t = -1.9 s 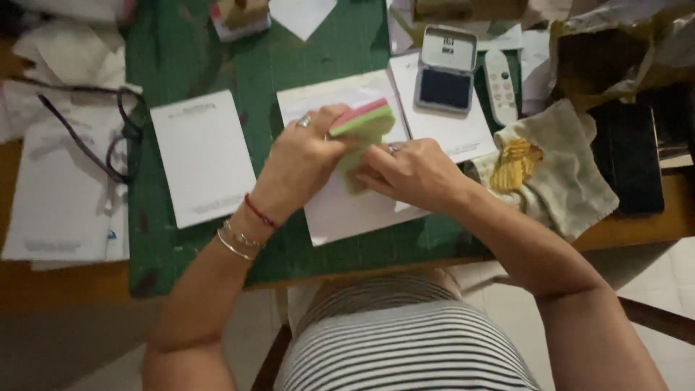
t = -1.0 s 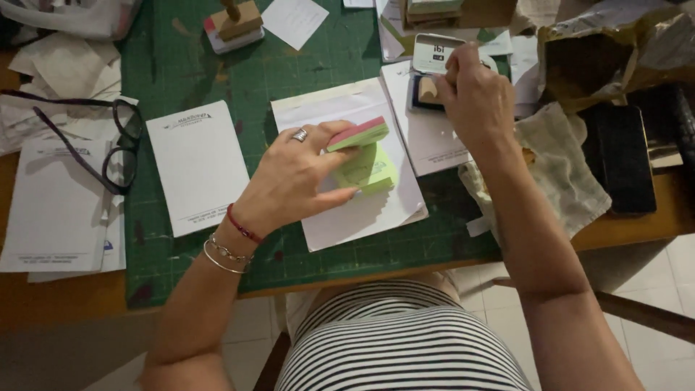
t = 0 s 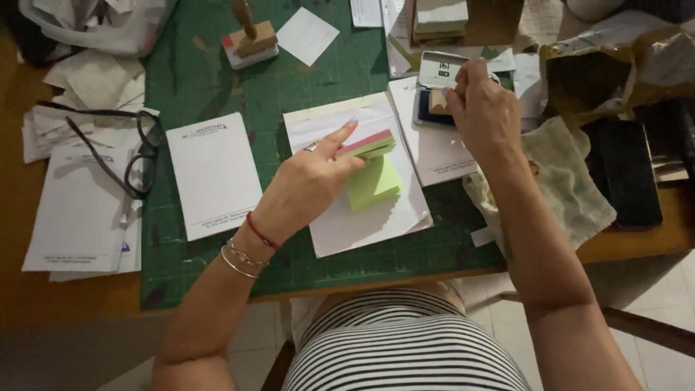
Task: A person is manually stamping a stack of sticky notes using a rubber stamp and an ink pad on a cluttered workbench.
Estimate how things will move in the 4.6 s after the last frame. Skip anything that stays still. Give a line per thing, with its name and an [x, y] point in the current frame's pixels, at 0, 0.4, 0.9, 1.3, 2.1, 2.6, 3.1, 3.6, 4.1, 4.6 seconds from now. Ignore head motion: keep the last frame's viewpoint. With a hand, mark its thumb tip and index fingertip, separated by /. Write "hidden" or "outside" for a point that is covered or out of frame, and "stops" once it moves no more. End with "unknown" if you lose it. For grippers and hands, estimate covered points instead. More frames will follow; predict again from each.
small wooden rubber stamp: [439, 101] [439, 101] [442, 95] [438, 98] [438, 99] [439, 99] [438, 99] [437, 99] [438, 100] [366, 197]
left hand: [343, 164]/[353, 167] [348, 180]/[364, 168] [350, 187]/[364, 163] [348, 192]/[358, 173] [346, 191]/[361, 168] [348, 188]/[359, 170] [347, 186]/[358, 171] [348, 185]/[359, 173] [351, 178]/[356, 165] [346, 184]/[357, 175]
right hand: [450, 90]/[466, 81] [449, 91]/[465, 81] [454, 89]/[466, 76] [449, 91]/[462, 78] [451, 90]/[464, 76] [453, 89]/[468, 69] [454, 90]/[463, 72] [449, 90]/[464, 75] [455, 89]/[469, 78] [372, 187]/[384, 180]

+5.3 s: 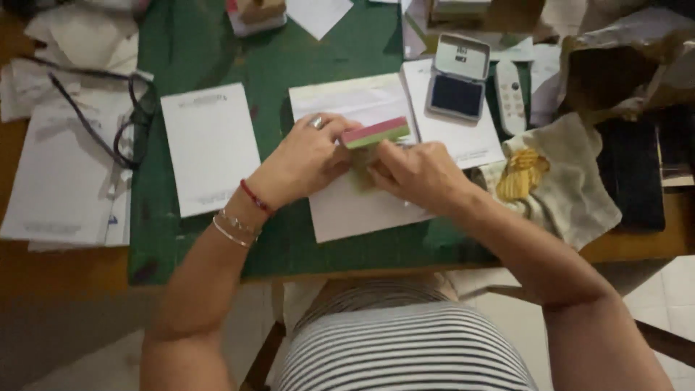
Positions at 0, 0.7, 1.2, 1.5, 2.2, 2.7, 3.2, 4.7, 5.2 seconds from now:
small wooden rubber stamp: [367, 177] [461, 76] [451, 81] [449, 81] [449, 81] [452, 76] [449, 80] [364, 169] [376, 174]
green and pink sticky note pad: [370, 152] [377, 151] [375, 149] [375, 148] [378, 150] [382, 153] [380, 151] [372, 136] [373, 145]
left hand: [356, 166]/[351, 160] [363, 175]/[376, 148] [363, 191]/[377, 141] [361, 184]/[373, 141] [365, 173]/[369, 147] [357, 144]/[377, 145] [361, 145]/[369, 148] [356, 146]/[361, 145] [356, 152]/[376, 141]
right hand: [371, 169]/[388, 158] [485, 57]/[500, 53] [463, 67]/[481, 54] [461, 68]/[479, 57] [461, 67]/[480, 56] [461, 65]/[482, 57] [462, 67]/[480, 59] [369, 168]/[385, 158] [390, 162]/[396, 151]

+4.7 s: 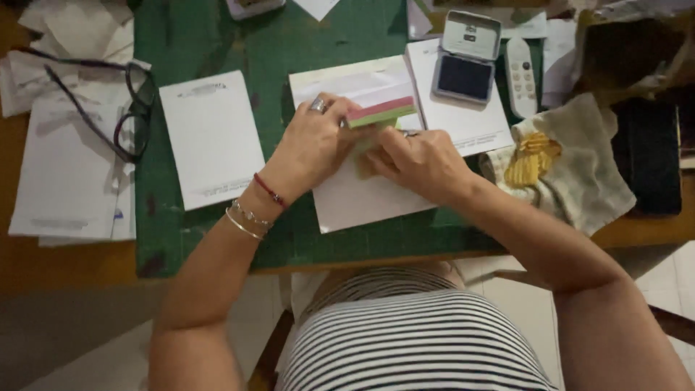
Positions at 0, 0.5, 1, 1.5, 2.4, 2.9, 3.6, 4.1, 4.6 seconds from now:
small wooden rubber stamp: [367, 165] [379, 170] [456, 87] [467, 75] [452, 76] [452, 77] [452, 76] [458, 71] [455, 69]
green and pink sticky note pad: [375, 131] [376, 141] [382, 143] [383, 143] [381, 135] [381, 139] [381, 141] stops
left hand: [358, 142]/[363, 141] [359, 148]/[379, 137] [377, 187]/[375, 131] [369, 177]/[377, 133] [372, 175]/[365, 133] [370, 156]/[376, 129] [363, 149]/[374, 137] [365, 161]/[366, 141] [364, 159]/[364, 136]
right hand: [372, 164]/[388, 154] [394, 159]/[399, 147] [483, 62]/[496, 66] [487, 50]/[498, 48] [463, 64]/[483, 53] [466, 64]/[482, 53] [465, 64]/[482, 56] [471, 60]/[490, 47] [470, 63]/[486, 54]

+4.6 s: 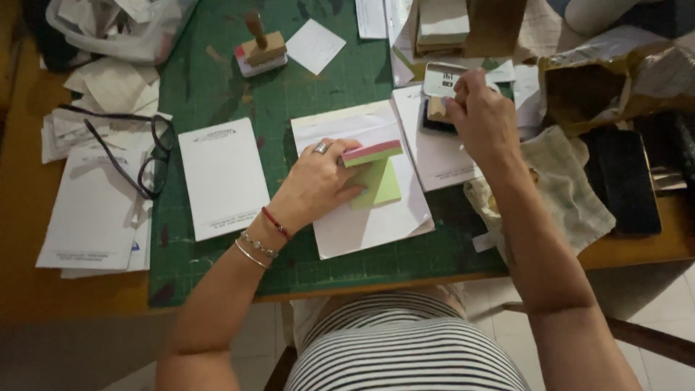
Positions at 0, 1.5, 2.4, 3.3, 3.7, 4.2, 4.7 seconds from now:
small wooden rubber stamp: [438, 109] [438, 111] [436, 111] [436, 140] [363, 194] [362, 196] [434, 175]
left hand: [361, 188]/[361, 167] [362, 192]/[362, 173] [361, 191]/[359, 173] [350, 175]/[368, 166] [353, 176]/[367, 172] [358, 174]/[369, 173] [359, 174]/[374, 167]
right hand: [451, 103]/[464, 95] [453, 102]/[460, 89] [450, 108]/[460, 90] [452, 128]/[460, 123] [374, 194]/[378, 177] [367, 197]/[378, 178] [447, 154]/[449, 139]

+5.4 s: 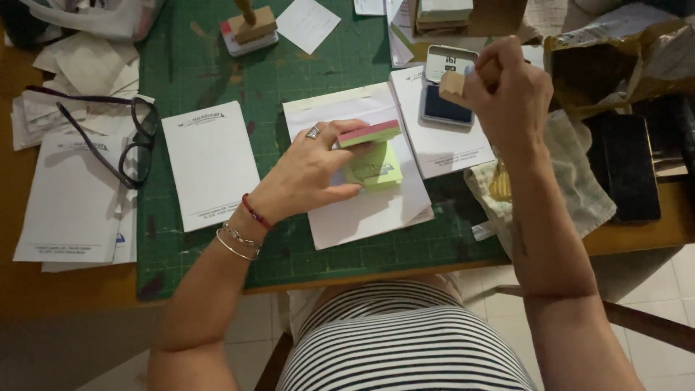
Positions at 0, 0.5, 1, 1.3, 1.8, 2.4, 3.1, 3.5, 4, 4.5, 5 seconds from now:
small wooden rubber stamp: [455, 87] [443, 95] [442, 96] [441, 98] [447, 124] [358, 181] [356, 184] [411, 158] [442, 95] [443, 102] [446, 96]
left hand: [360, 189]/[355, 162] [356, 156]/[356, 147] [348, 142]/[353, 138] [336, 144]/[349, 146] [348, 165]/[367, 145] [349, 164]/[360, 155] [350, 163]/[362, 155] [351, 158]/[362, 151] [349, 159]/[362, 151] [351, 163]/[364, 150] [362, 195]/[363, 146]
right hand: [475, 70]/[485, 65] [456, 85]/[468, 76] [452, 87]/[465, 76] [452, 88]/[466, 77] [462, 103]/[468, 98] [366, 176]/[372, 163] [363, 179]/[372, 165] [425, 138]/[428, 128] [461, 81]/[471, 72] [456, 87]/[469, 77] [463, 82]/[472, 74]

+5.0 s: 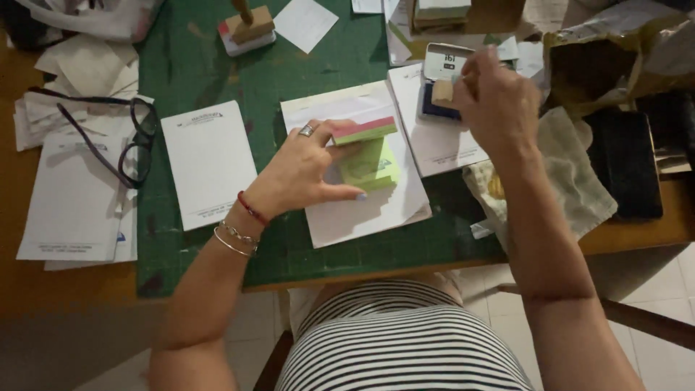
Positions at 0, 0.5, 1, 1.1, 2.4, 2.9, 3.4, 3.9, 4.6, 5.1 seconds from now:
small wooden rubber stamp: [444, 93] [398, 166] [390, 172] [392, 168] [368, 180] [398, 166] [441, 95] [440, 96] [423, 139] [419, 148]
green and pink sticky note pad: [368, 155] [364, 148] [365, 146] [364, 145] [362, 141] [363, 144] [366, 145] stops
left hand: [360, 193]/[361, 144] [347, 146]/[358, 136] [349, 139]/[344, 144] [347, 141]/[348, 144] [347, 152]/[360, 142] [344, 154]/[360, 142] [343, 148]/[361, 134] [342, 151]/[362, 142] [362, 196]/[365, 139] [352, 152]/[352, 138]
right hand: [461, 80]/[471, 71] [408, 152]/[414, 141] [408, 152]/[408, 148] [412, 148]/[411, 144] [388, 165]/[388, 153] [413, 145]/[418, 133] [458, 84]/[467, 75] [461, 84]/[471, 78] [449, 118]/[449, 114] [443, 124]/[442, 122]

